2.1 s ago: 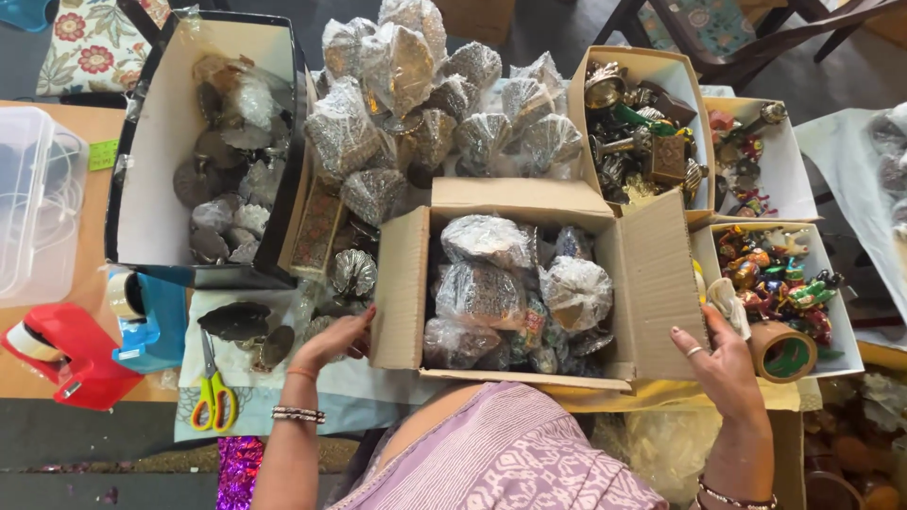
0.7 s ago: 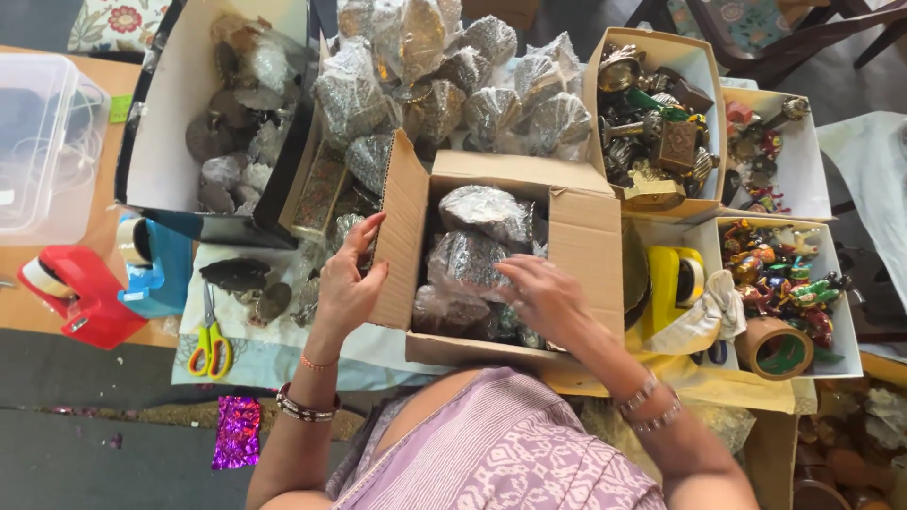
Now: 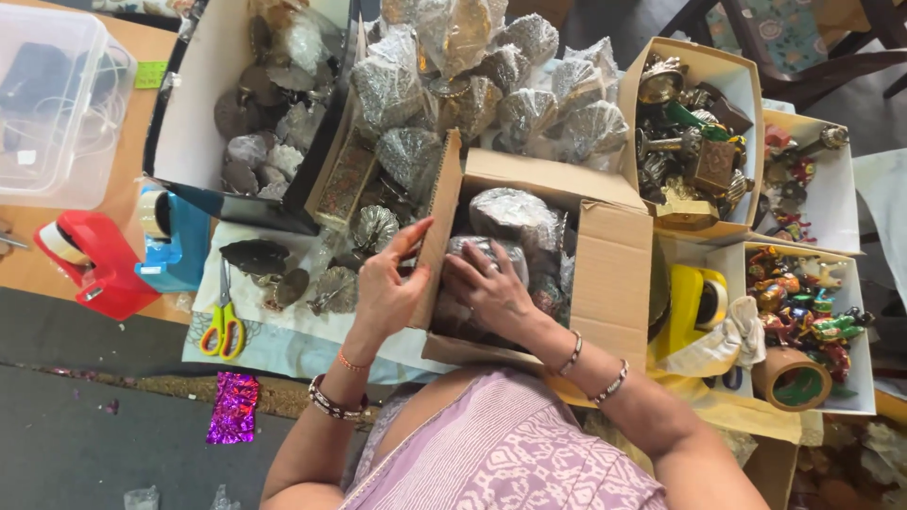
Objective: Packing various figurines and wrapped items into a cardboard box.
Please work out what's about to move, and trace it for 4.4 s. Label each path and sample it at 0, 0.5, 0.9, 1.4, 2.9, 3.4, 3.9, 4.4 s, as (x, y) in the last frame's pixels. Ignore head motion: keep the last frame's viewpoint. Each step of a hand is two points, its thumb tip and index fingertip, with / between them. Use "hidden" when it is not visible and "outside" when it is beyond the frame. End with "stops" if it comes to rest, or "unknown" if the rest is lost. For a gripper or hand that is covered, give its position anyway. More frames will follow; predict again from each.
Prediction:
oblong bubble-wrapped figurine: (482, 266) (488, 280) (500, 267) (514, 278) (517, 280) (526, 281) stops
silvery bubble-wrapped ornament: (513, 217) (513, 217) (513, 217) (513, 217) (513, 217) (501, 218) stops
left hand: (425, 265)/(428, 218) (433, 270)/(436, 221) (423, 270)/(422, 223) (424, 268)/(424, 220) (437, 271)/(438, 223) (438, 271)/(440, 224) (442, 273)/(445, 225) (456, 266)/(447, 220)
right hand: (468, 300)/(453, 280) (499, 318)/(476, 281) (499, 292)/(491, 252) (523, 307)/(500, 259) (522, 319)/(518, 270) (508, 245)/(519, 215) (488, 238)/(486, 224) (488, 239)/(491, 195)

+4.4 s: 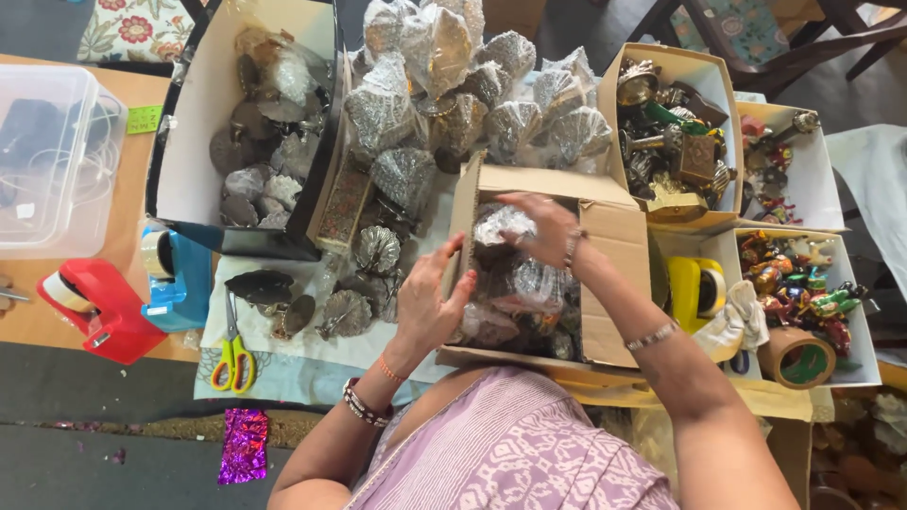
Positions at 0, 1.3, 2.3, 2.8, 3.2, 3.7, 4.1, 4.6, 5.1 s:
silvery bubble-wrapped ornament: (503, 231) (540, 235) (540, 235) (536, 238) (536, 233) (540, 236) (539, 233) (547, 232) (547, 232)
left hand: (471, 279)/(458, 234) (525, 320)/(521, 260) (526, 321)/(523, 262) (526, 325)/(521, 264) (527, 323)/(523, 262) (525, 325)/(521, 264) (525, 323)/(522, 262) (525, 323)/(521, 263) (522, 304)/(526, 268)
right hand: (496, 249)/(496, 206) (559, 260)/(560, 227) (642, 265)/(644, 262) (536, 227)/(548, 240) (530, 213)/(545, 192) (529, 257)/(547, 212) (526, 237)/(545, 210) (572, 239)/(585, 217) (747, 342)/(731, 341)

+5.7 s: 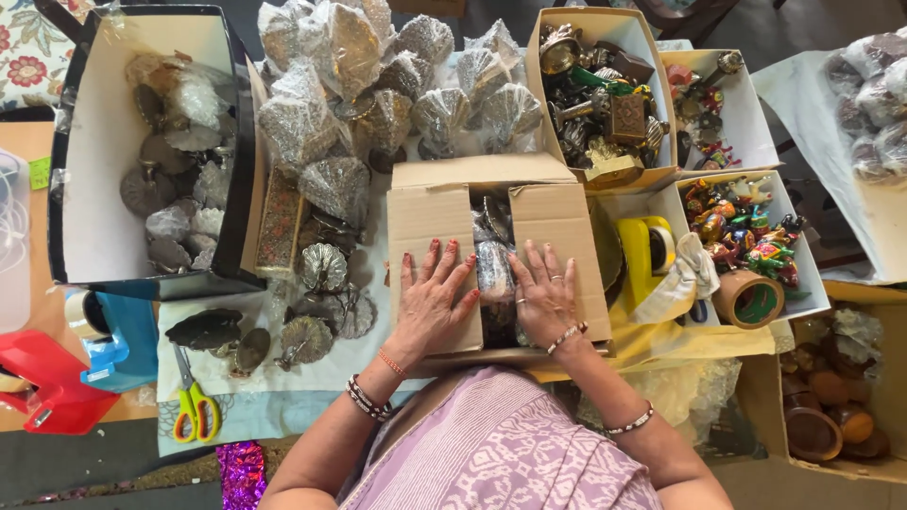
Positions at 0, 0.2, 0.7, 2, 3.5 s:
brown cardboard box with flaps: (496, 269) (495, 269) (494, 267) (483, 267) (475, 273)
oblong bubble-wrapped figurine: (493, 269) (493, 269) hidden (480, 300) (480, 323)
left hand: (475, 293)/(471, 259) (476, 294)/(470, 259) (470, 294)/(464, 262) (480, 309)/(466, 252) (483, 342)/(493, 290)
right hand: (520, 286)/(512, 254) (520, 287)/(512, 256) (470, 261)/(463, 229) (496, 269)/(487, 256) (513, 306)/(495, 264)

